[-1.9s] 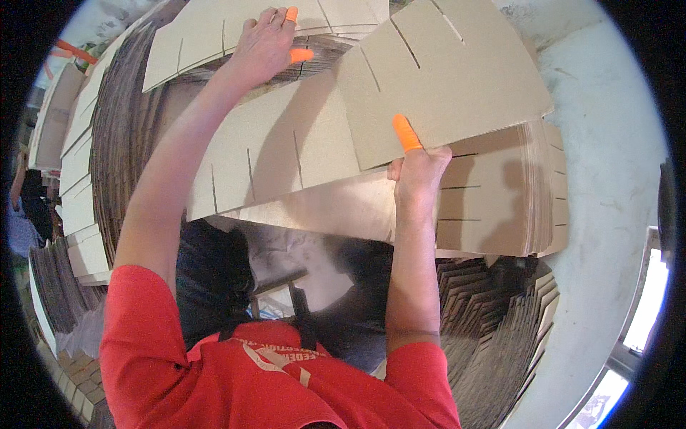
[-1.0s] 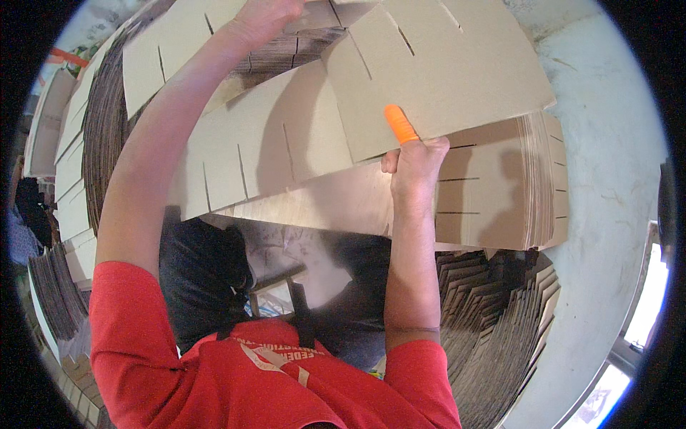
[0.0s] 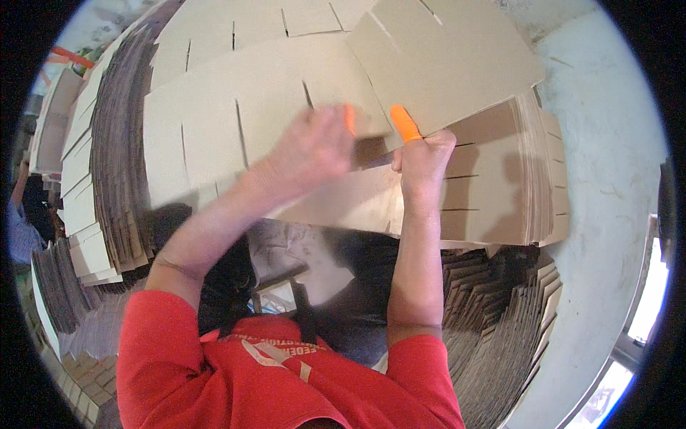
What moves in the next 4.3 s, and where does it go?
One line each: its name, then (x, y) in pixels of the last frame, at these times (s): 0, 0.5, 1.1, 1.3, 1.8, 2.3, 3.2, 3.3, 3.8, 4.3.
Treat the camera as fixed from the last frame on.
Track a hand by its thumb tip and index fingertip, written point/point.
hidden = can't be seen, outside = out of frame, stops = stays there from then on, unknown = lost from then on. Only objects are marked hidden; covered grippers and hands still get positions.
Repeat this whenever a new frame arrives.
short slotted cardboard divider: (439, 62) (430, 62) (430, 61) (428, 60) (420, 62) (440, 69) (438, 68) (433, 67) (431, 65) (433, 59)
long slotted cardboard strip: (263, 107) (285, 135) (288, 131) (287, 128) (291, 146) hidden hidden hidden hidden hidden
long slotted cardboard strip: (252, 21) (246, 23) (240, 24) (241, 20) (256, 45) (319, 126) (314, 120) stops
left hand: (330, 143)/(341, 114) (301, 41)/(307, 13) (301, 31)/(314, 12) (300, 30)/(313, 12) (332, 83)/(334, 72) (349, 67)/(343, 38) (319, 6)/outside (323, 8)/outside (323, 6)/outside (338, 33)/(360, 13)
right hand: (415, 134)/(400, 118) (401, 135)/(393, 114) (404, 140)/(392, 129) (403, 141)/(390, 130) (406, 123)/(410, 123) (438, 138)/(432, 127) (430, 128)/(429, 123) (424, 119)/(427, 125) (423, 120)/(426, 120) (421, 115)/(456, 96)

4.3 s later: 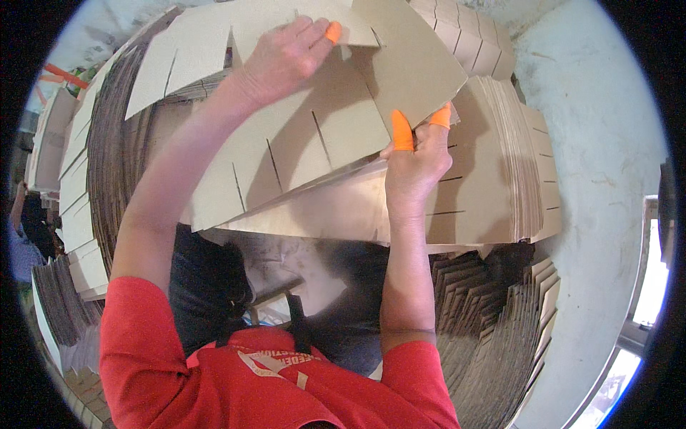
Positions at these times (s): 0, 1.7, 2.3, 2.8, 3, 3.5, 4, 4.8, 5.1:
short slotted cardboard divider: (411, 66) (390, 161) (398, 165) stops
long slotted cardboard strip: hidden (226, 107) (253, 83) stops
long slotted cardboard strip: hidden (162, 213) (195, 194) stops
long slotted cardboard strip: (292, 139) (245, 177) (254, 169) stops
long slotted cardboard strip: (247, 43) (279, 202) (284, 189) (284, 189) (284, 189) (284, 189) (274, 212) (259, 225) (259, 225)
short slotted cardboard divider: (472, 177) (472, 177) (472, 177) (472, 163) (465, 156) (547, 132) (445, 171) (364, 155) (368, 163)
left hand: (312, 49)/(331, 29) (128, 155)/(134, 135) (126, 135)/(132, 115) (130, 182)/(132, 164) (133, 191)/(133, 170) (181, 193)/(166, 165) (275, 198)/(272, 187) (242, 99)/(241, 81) (235, 104)/(233, 100)
right hand: (397, 122)/(430, 100) (423, 237)/(432, 200) (483, 211)/(514, 185) (514, 183)/(525, 176) (511, 183)/(516, 181) (572, 184)/(578, 181) (556, 179)/(578, 137) (457, 166)/(476, 116) (464, 185)/(489, 131)

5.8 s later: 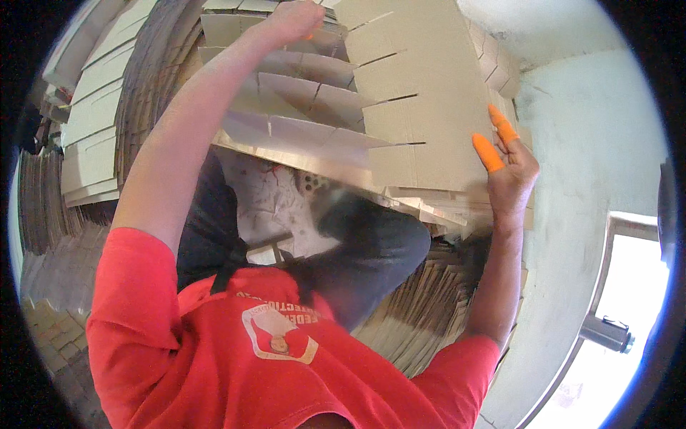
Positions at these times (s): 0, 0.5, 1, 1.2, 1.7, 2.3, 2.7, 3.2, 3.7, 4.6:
long slotted cardboard strip: (305, 139) (305, 139) (305, 139) (305, 139) (305, 139) (301, 131) (296, 136) (292, 132) (294, 131) (309, 140)
short slotted cardboard divider: (418, 102) (383, 102) (380, 171) stops
short slotted cardboard divider: hidden hidden (481, 134) (481, 134) (498, 142) (377, 64) (362, 53) (358, 51) (326, 74) (328, 97)
left hand: (302, 28)/(304, 21) (305, 29)/(308, 24) (322, 29)/(339, 2) (268, 81)/(276, 41) (209, 128)/(206, 98) (295, 116)/(303, 85) (303, 117)/(302, 106) (301, 113)/(301, 104) (303, 114)/(303, 108) (305, 120)/(302, 114)
right hand: (475, 139)/(490, 109) (433, 128)/(435, 100) (426, 129)/(435, 112) (485, 172)/(509, 163) (511, 177)/(526, 173) (475, 111)/(504, 68) (448, 93)/(476, 52) (439, 93)/(462, 51) (402, 107)/(408, 63) (348, 145)/(339, 112)

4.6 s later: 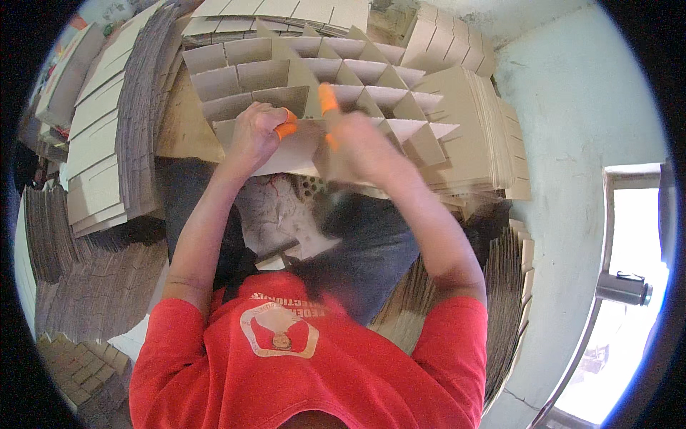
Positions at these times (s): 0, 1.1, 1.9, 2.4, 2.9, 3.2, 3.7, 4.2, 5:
short slotted cardboard divider: (409, 113) (409, 113) (409, 113) (409, 113) (409, 113) (409, 113) (416, 110) (412, 168) hidden
long slotted cardboard strip: (295, 73) (295, 73) (295, 73) (295, 73) (295, 73) (295, 73) (312, 70) hidden hidden
long slotted cardboard strip: (292, 100) (292, 100) (292, 100) (292, 100) (292, 100) (292, 100) (313, 97) hidden hidden
long slotted cardboard strip: (300, 145) (332, 140) (276, 147) (271, 147) (291, 140) (300, 138) (317, 143) (304, 127) hidden
short slotted cardboard divider: (311, 102) (312, 104) (312, 104) (312, 104) (312, 104) (312, 104) (326, 104) hidden hidden
short slotted cardboard divider: (456, 123) (460, 127) (335, 62) (278, 77) (259, 88) (258, 99) (258, 97) hidden hidden
left hand: (293, 127)/(289, 121) (232, 135)/(229, 105) (243, 138)/(241, 118) (249, 136)/(248, 126) (252, 129)/(249, 125) (250, 129)/(248, 121) (268, 146)/(270, 92) (257, 106)/(286, 82) unknown
right hand: (337, 144)/(324, 114) (492, 153)/(497, 153) (414, 79)/(437, 36) (335, 78)/(335, 34) (298, 125)/(296, 113) (287, 149)/(288, 132) (365, 88)/(381, 77) (346, 121)/(360, 84) (471, 139)/(486, 123)

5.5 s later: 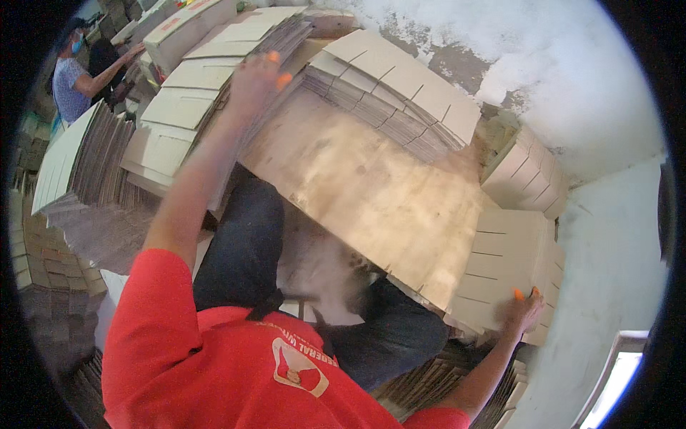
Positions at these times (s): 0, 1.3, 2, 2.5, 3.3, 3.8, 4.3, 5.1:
short slotted cardboard divider: (498, 268) (437, 164) (511, 187) (493, 184) (500, 188) (512, 184) stops
long slotted cardboard strip: (399, 77) (399, 77) (415, 82) (412, 88) (408, 87) (393, 95) (383, 99) (381, 102)
left hand: (284, 76)/(274, 59) (362, 150)/(369, 141) (412, 106)/(426, 98) (413, 107)/(423, 102) (424, 100)/(438, 95) (421, 124)/(427, 119) (409, 125)/(425, 114) (406, 129)/(419, 119)
right hand: (520, 292)/(534, 289) (469, 207)/(465, 201) (510, 239)/(509, 255) (502, 231)/(500, 240) stops

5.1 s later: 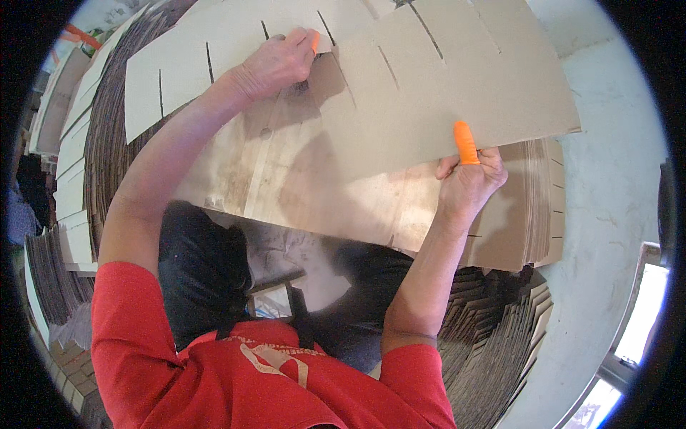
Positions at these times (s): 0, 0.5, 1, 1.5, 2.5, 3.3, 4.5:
short slotted cardboard divider: (445, 86) (445, 91) (451, 81) (431, 84) (437, 86) (452, 82) (443, 77)
long slotted cardboard strip: (241, 51) (243, 104) (249, 119) (275, 147) (281, 142) (293, 172) hidden
long slotted cardboard strip: hidden (274, 19) (274, 19) (263, 18) (266, 36) (266, 95) (302, 143)
left hand: (291, 63)/(303, 43) (311, 133)/(316, 119) (318, 172)/(326, 154) (324, 48)/(322, 5) (314, 55)/(319, 44) (326, 103)/(328, 91) (366, 183)/(376, 167)
right hand: (471, 144)/(465, 161) (461, 154)/(458, 159) (456, 153)/(453, 158) (428, 151)/(423, 147) (427, 141)/(432, 158) (428, 142)/(432, 152) (436, 142)/(439, 154)

